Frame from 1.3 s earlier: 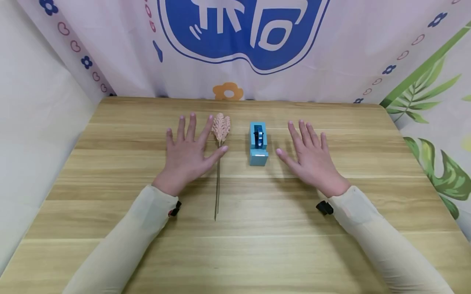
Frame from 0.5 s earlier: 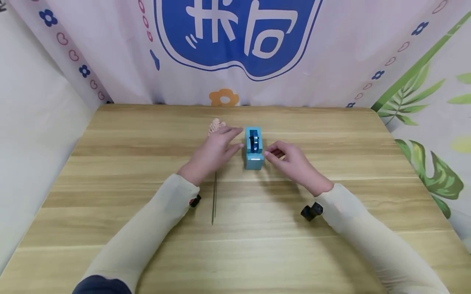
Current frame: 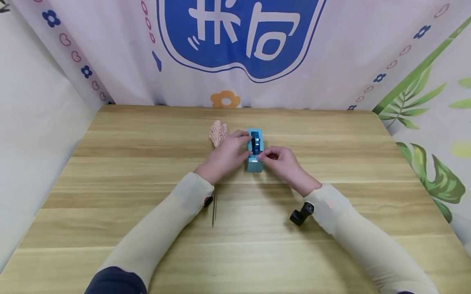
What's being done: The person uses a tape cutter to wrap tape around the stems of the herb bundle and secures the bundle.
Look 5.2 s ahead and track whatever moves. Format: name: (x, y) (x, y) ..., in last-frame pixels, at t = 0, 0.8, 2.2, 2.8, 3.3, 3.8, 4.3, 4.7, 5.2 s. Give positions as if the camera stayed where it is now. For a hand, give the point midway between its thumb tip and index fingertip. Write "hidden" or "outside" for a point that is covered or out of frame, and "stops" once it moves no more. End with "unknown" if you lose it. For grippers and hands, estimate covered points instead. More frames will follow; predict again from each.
left hand: (246, 145) (246, 145) (245, 145) (246, 145) (246, 145) (246, 144) (246, 145) (246, 144) (232, 144)
right hand: (252, 158) (251, 153) (252, 164) (252, 173) (254, 178) (254, 186) (255, 191) stops

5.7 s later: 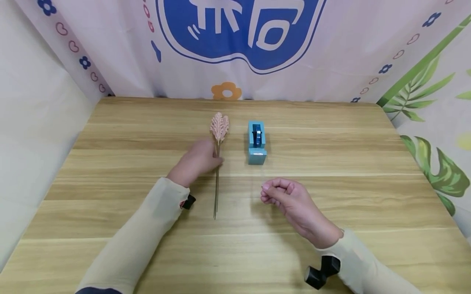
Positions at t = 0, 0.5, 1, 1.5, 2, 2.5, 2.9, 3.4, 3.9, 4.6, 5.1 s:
pink dried herb bundle: (219, 150) (219, 150) (217, 151) (216, 151) (213, 149) (210, 140) (199, 145) (187, 163) (199, 187) (229, 184) (248, 180)
left hand: (211, 161) (214, 165) (211, 163) (209, 163) (209, 159) (201, 148) (185, 156) (167, 177) (176, 197) (205, 193) (224, 187)

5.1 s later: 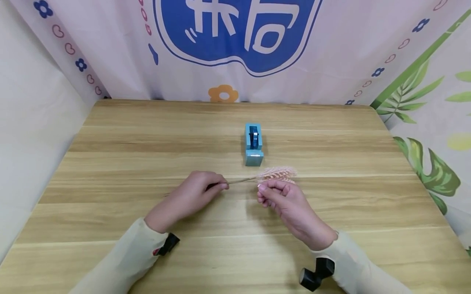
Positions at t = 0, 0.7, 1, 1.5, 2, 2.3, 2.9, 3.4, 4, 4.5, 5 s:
pink dried herb bundle: (246, 180) (271, 178) (274, 180) stops
left hand: (222, 188) (244, 185) (248, 186) (251, 188) (250, 188) (251, 188) stops
right hand: (252, 189) (251, 191) (252, 191) (252, 190) (252, 191) (252, 189) (251, 187) (252, 185) (247, 201) (255, 189) (253, 181)

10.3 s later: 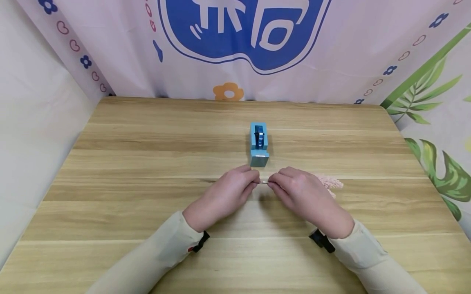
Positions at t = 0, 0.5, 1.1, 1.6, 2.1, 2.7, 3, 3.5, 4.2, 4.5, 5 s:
left hand: (251, 186) (254, 184) (253, 183) (254, 183) (253, 182) (253, 181) (251, 181) (252, 179) stops

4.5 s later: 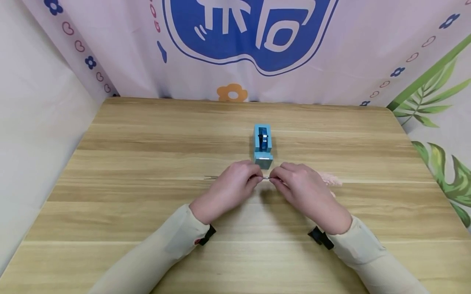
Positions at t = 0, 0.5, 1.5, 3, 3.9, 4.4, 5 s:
pink dried herb bundle: (283, 180) (282, 179) (283, 176) (281, 173) stops
right hand: (265, 180) (264, 179) (265, 177) (263, 175) (262, 174) (261, 170) (259, 167)

